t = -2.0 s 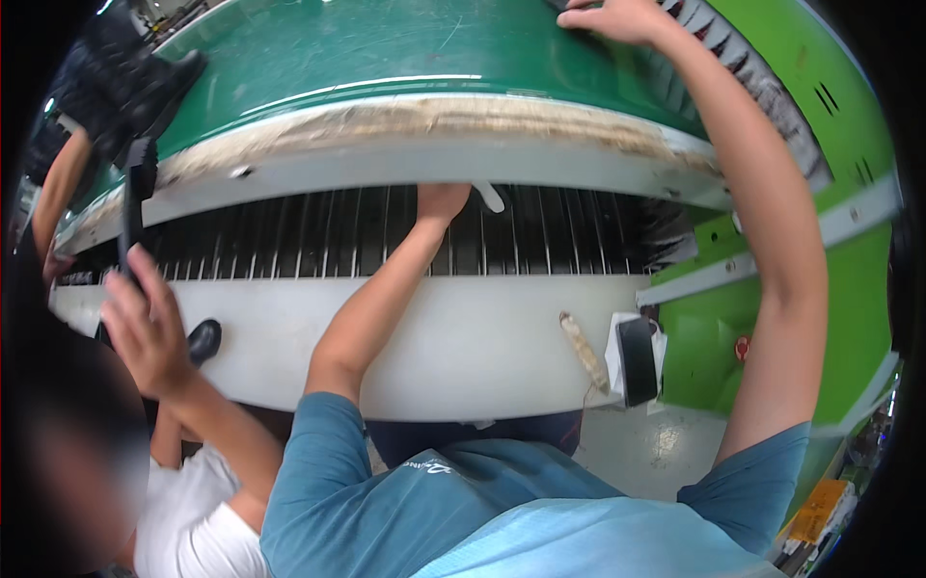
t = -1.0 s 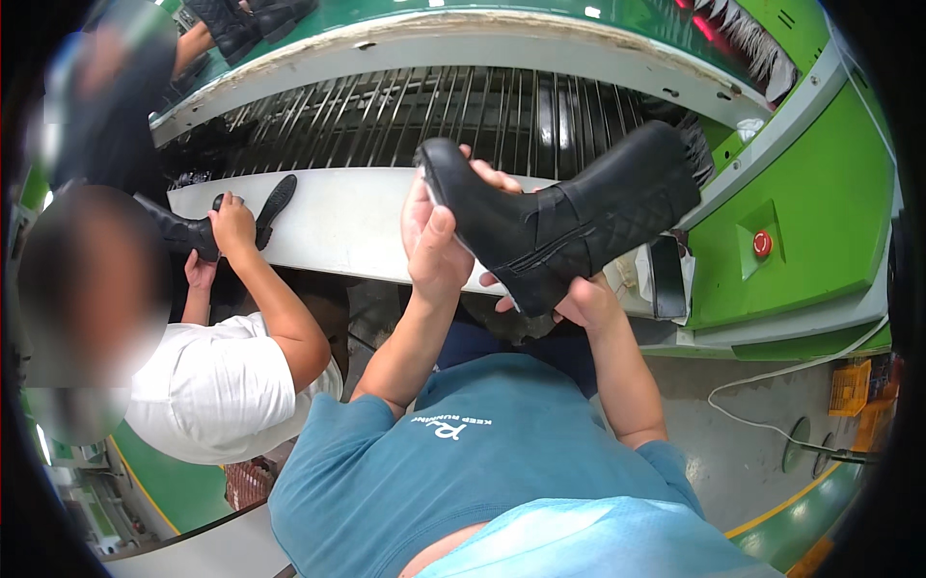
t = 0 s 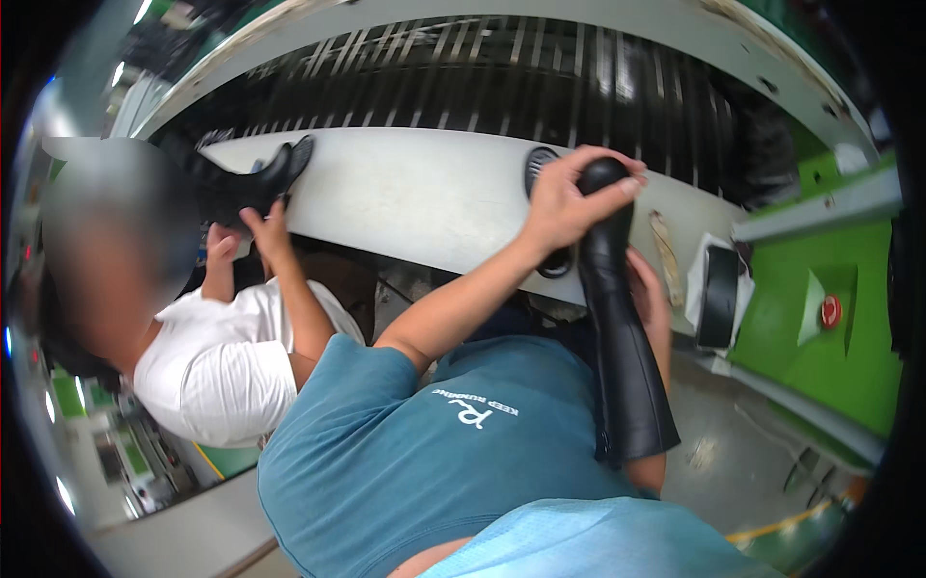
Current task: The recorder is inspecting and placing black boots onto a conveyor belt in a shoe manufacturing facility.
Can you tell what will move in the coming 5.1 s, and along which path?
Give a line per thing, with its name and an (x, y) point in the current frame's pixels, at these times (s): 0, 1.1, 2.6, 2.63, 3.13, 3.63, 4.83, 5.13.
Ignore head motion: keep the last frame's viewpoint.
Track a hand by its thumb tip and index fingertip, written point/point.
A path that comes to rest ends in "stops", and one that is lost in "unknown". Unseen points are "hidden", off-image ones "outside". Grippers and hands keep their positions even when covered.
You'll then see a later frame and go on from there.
black buckled boot: (613, 303) (619, 314) (585, 351) (585, 351) (586, 351) (593, 348) (586, 346) (607, 357)
black rubber boot sole: (547, 210) (547, 210) hidden hidden hidden hidden (584, 211) (598, 235)
left hand: (633, 185)/(631, 170) (633, 189)/(622, 166) (596, 218)/(593, 164) (596, 218)/(593, 165) (600, 220)/(596, 168) (606, 227)/(598, 177) (546, 250)/(522, 193) (553, 289)/(541, 211)
right hand: (605, 297)/(626, 249) (628, 246)/(620, 224) (614, 271)/(587, 245) (611, 271)/(587, 244) (607, 271)/(590, 243) (623, 276)/(589, 252) (598, 313)/(632, 277) (632, 302)/(644, 277)

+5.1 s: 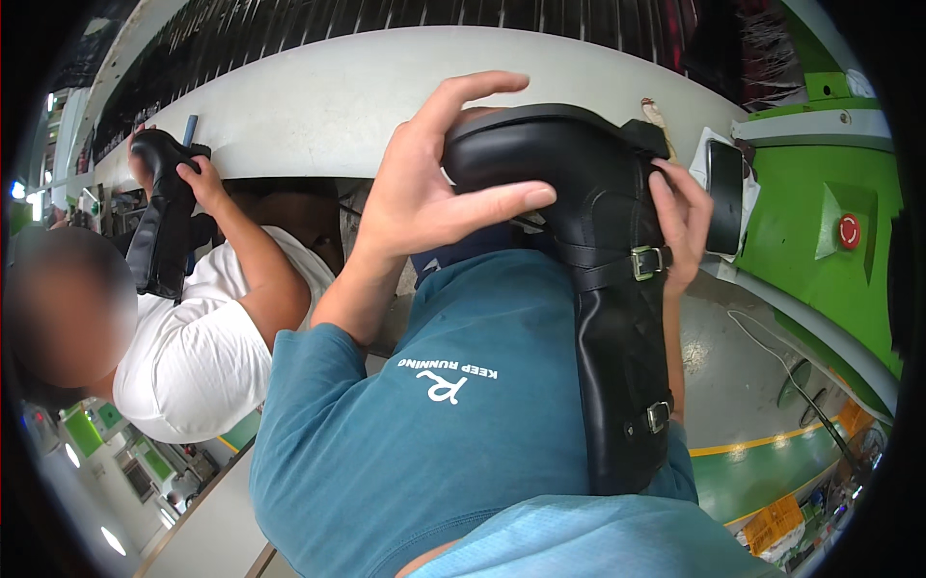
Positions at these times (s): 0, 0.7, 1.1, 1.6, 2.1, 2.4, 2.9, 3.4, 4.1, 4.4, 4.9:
black buckled boot: (613, 267) (621, 279) (652, 195) (575, 106) (557, 125) (547, 127) (555, 127) (595, 100) (480, 109) (473, 121) (478, 126)
black rubber boot sole: (586, 120) (580, 139) (534, 124) (573, 194) (546, 188) (549, 186) (553, 178) (571, 185) (599, 126) (581, 125) (598, 121)
left hand: (539, 184)/(512, 88) (525, 215)/(526, 126) (502, 217)/(485, 116) (519, 211)/(503, 159) (528, 208)/(522, 146) (524, 198)/(523, 153) (520, 196)/(500, 160) (566, 106)/(607, 5) (477, 158)/(453, 74) (518, 175)/(495, 87) (534, 174)/(505, 90)
right hand: (633, 199)/(649, 169) (643, 204)/(652, 172) (627, 190)/(627, 127) (628, 113)/(632, 127) (548, 197)/(547, 175) (548, 195)/(553, 158) (582, 129)/(607, 76) (581, 133)/(606, 40) (658, 114)/(596, 35) (645, 110)/(567, 35) (619, 92)/(582, 71)

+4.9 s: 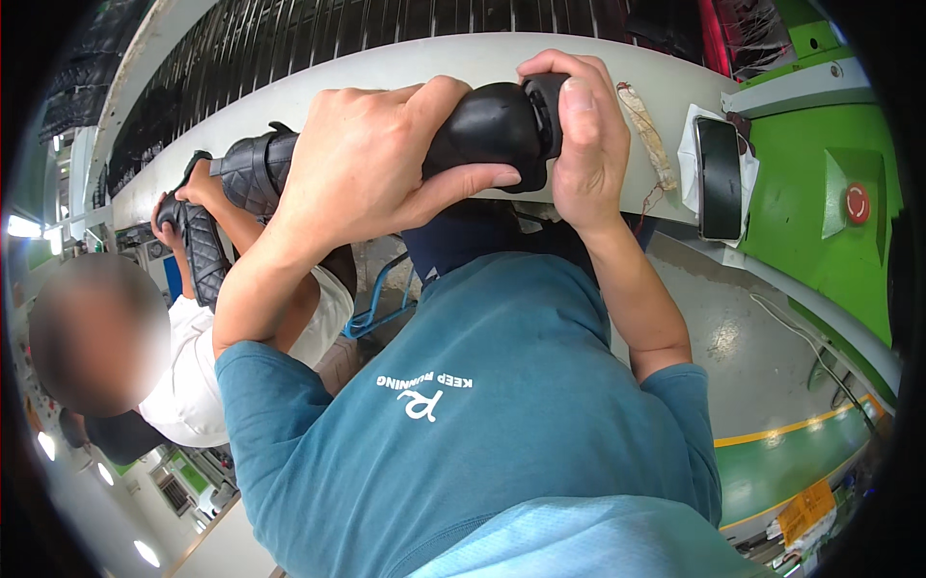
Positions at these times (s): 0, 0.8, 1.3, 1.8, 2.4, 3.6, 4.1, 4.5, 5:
black buckled boot: (427, 144) (392, 152) (392, 156) (386, 174) (421, 154) (441, 155) (453, 152) (451, 145) (456, 129)
black rubber boot sole: (548, 118) (548, 112) (552, 132) (555, 152) (545, 186) (500, 198) (458, 193) (457, 191) (469, 185)
left hand: (492, 181)/(453, 103) (497, 182)/(452, 113) (494, 204)/(457, 130) (507, 224)/(479, 139) (475, 194)/(500, 130) (491, 199)/(443, 173) (453, 199)/(408, 151) (463, 196)/(437, 144) (459, 191)/(432, 146)
right hand: (562, 84)/(525, 69) (552, 96)/(519, 69) (560, 121)/(540, 87) (559, 156)/(543, 118) (537, 262)/(547, 122) (530, 202)/(523, 100) (508, 208)/(497, 164) (488, 193)/(475, 166) (493, 191)/(493, 138)

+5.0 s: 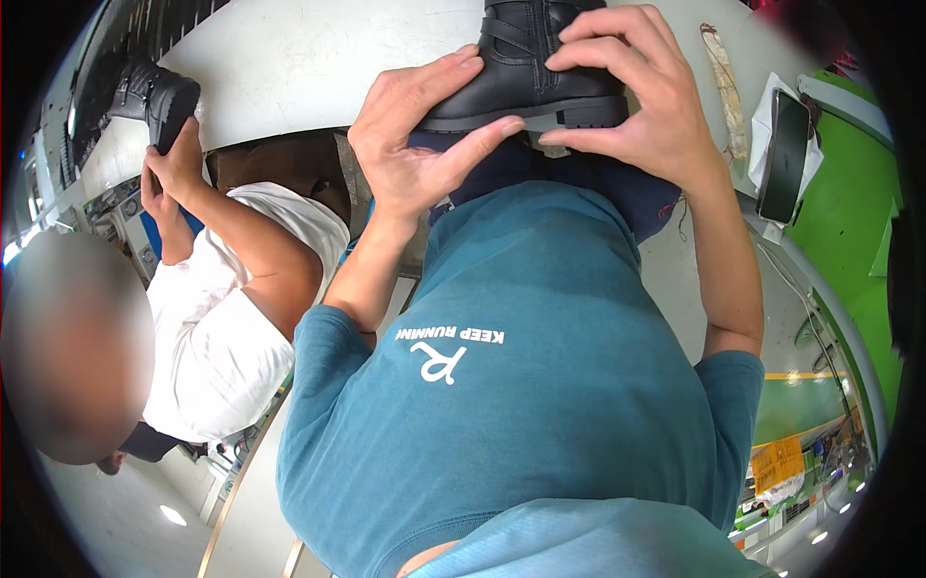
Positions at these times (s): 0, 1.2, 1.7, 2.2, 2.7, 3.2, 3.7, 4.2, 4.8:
black buckled boot: (528, 51) (624, 50) (326, 75) hidden hidden hidden hidden hidden hidden
black rubber boot sole: (521, 118) (519, 134) (506, 64) hidden hidden hidden hidden hidden hidden
left hand: (500, 121)/(469, 63) (444, 110)/(424, 44) (503, 124)/(445, 77) unknown
right hand: (555, 131)/(566, 65) (654, 19)/outside (525, 125)/(564, 31) (571, 87)/(577, 68) (568, 86)/(576, 79) (565, 80)/(572, 76) (568, 83)/(575, 77) outside outside

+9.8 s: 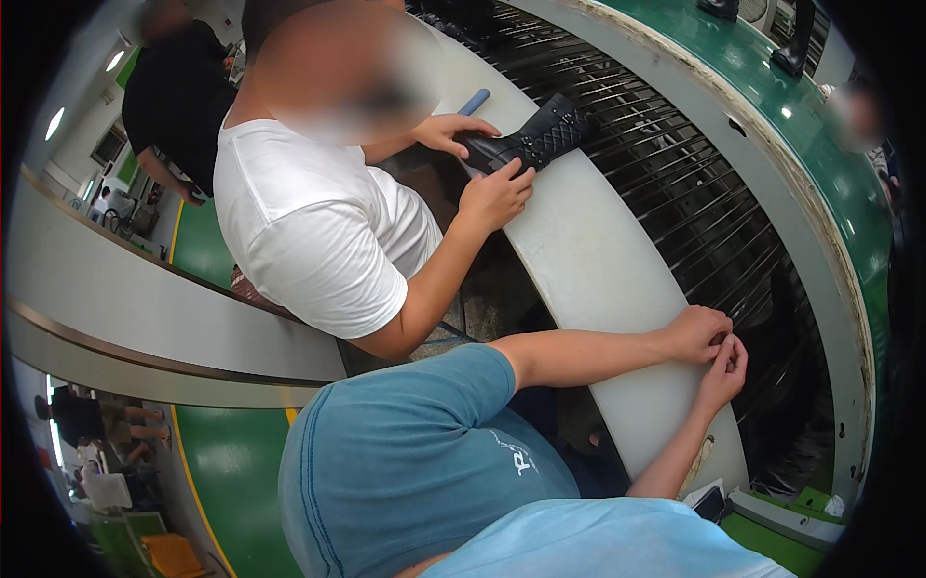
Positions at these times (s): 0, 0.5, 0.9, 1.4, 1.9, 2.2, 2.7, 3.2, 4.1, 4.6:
left hand: (722, 348)/(718, 340) (721, 346)/(719, 337) (718, 343)/(716, 335) (715, 342)/(714, 335) (718, 341)/(716, 333) (729, 344)/(717, 341) (727, 349)/(720, 344) (740, 339)/(726, 342) (728, 362)/(742, 344) (727, 365)/(733, 341)
right hand: (730, 338)/(730, 334) (728, 336)/(729, 333) (724, 332)/(724, 332) (723, 333)/(722, 332) (729, 329)/(728, 329) (842, 378)/(850, 373) unknown

